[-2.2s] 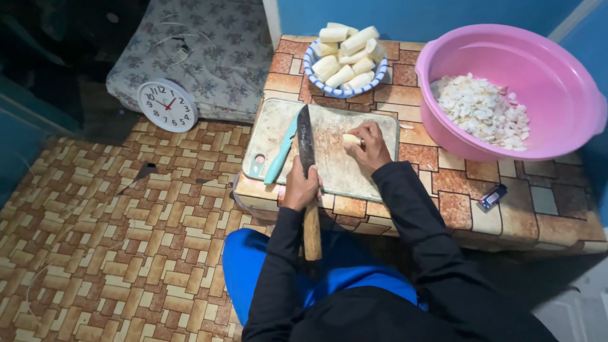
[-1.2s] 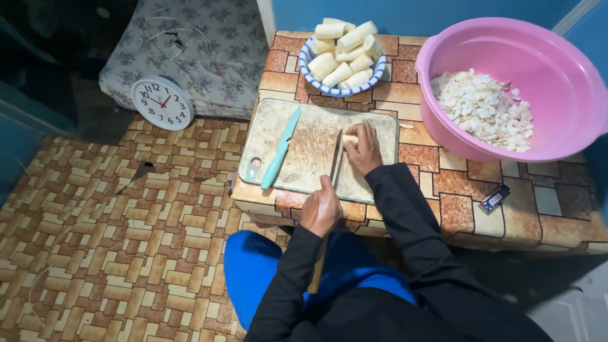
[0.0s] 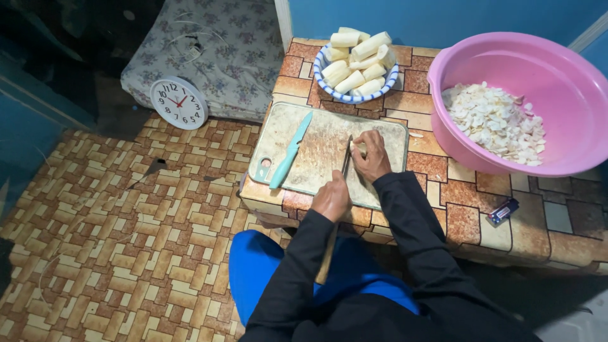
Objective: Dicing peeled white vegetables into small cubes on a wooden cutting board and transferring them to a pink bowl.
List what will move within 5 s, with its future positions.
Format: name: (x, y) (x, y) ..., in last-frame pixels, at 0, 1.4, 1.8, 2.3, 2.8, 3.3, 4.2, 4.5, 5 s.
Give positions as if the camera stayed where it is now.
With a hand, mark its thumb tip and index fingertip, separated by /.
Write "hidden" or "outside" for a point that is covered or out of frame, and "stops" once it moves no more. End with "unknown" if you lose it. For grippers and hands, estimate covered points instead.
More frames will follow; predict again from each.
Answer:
large knife with wooden handle: (338, 199) (340, 189) (338, 200) (338, 199) (333, 202) (335, 177) (334, 199) stops
left hand: (345, 196)/(339, 185) (348, 182)/(343, 173) (344, 198)/(340, 187) (344, 196)/(339, 185) (341, 202)/(334, 188) (342, 163)/(337, 159) (339, 203)/(335, 191) stops

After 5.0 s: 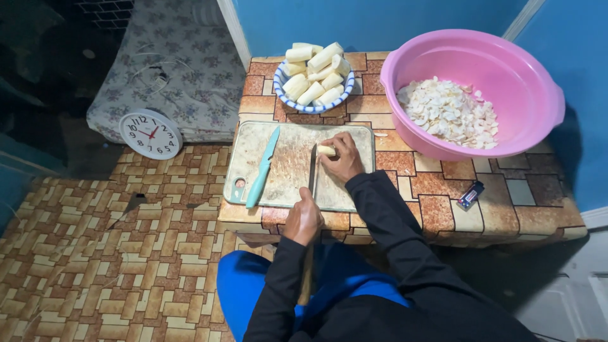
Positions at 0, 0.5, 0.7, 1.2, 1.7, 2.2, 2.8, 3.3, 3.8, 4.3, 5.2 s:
large knife with wooden handle: (309, 211) (310, 213) (314, 212) (315, 210) (314, 211) (317, 206) (314, 207) (318, 201) (312, 208) stops
left hand: (315, 211)/(309, 202) (315, 210)/(309, 202) (319, 213)/(315, 201) (320, 209)/(316, 197) (319, 208)/(314, 198) (321, 204)/(317, 194) (319, 203)/(316, 193) (322, 197)/(317, 189) (318, 210)/(312, 198) (320, 199)/(315, 189) (319, 209)/(312, 196)

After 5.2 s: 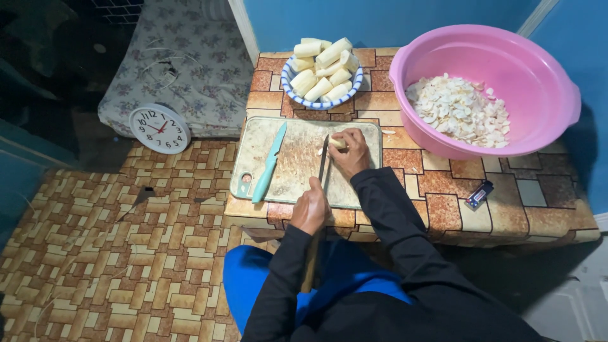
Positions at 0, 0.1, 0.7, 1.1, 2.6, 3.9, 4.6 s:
large knife with wooden handle: (318, 202) (318, 204) (321, 193) (317, 194) (310, 199) (323, 204) (332, 196)
left hand: (324, 205)/(318, 192) (324, 205)/(318, 193) (327, 188)/(322, 179) (324, 187)/(318, 178) (319, 182)/(314, 183) (336, 173)/(332, 153) (346, 170)/(330, 154)
right hand: (331, 146)/(334, 138) (330, 146)/(334, 138) (331, 145)/(335, 139) (331, 146)/(335, 138) (327, 151)/(335, 139) (358, 133)/(333, 146) (355, 137)/(332, 143)

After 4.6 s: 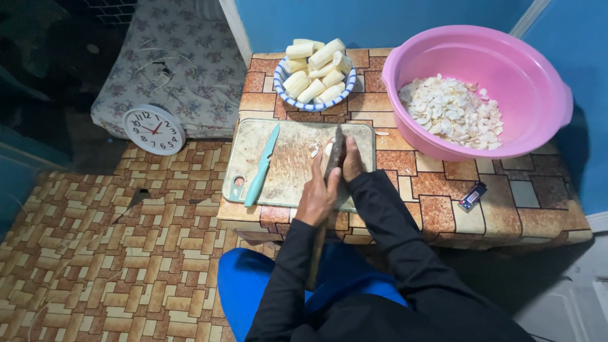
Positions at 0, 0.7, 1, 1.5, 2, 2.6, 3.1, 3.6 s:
large knife with wooden handle: (326, 198) (308, 198) (305, 190) (308, 208) (312, 206) (317, 192) (289, 210) (318, 191)
peeled white vegetable piece: (332, 149) (328, 148) (329, 147) (328, 144) (330, 145) (330, 145) (336, 146) (372, 140)
left hand: (339, 171)/(323, 154) (309, 177)/(310, 171) (308, 171)/(309, 169) (317, 193)/(311, 189) (320, 202)/(315, 188) (324, 179)/(318, 168) (297, 195)/(293, 188) (332, 182)/(321, 168)
right hand: (349, 137)/(326, 143) (322, 151)/(327, 140) (326, 148)/(327, 140) (324, 149)/(325, 140) (322, 147)/(325, 141) (323, 147)/(325, 142) (332, 152)/(336, 140) (365, 141)/(370, 129)

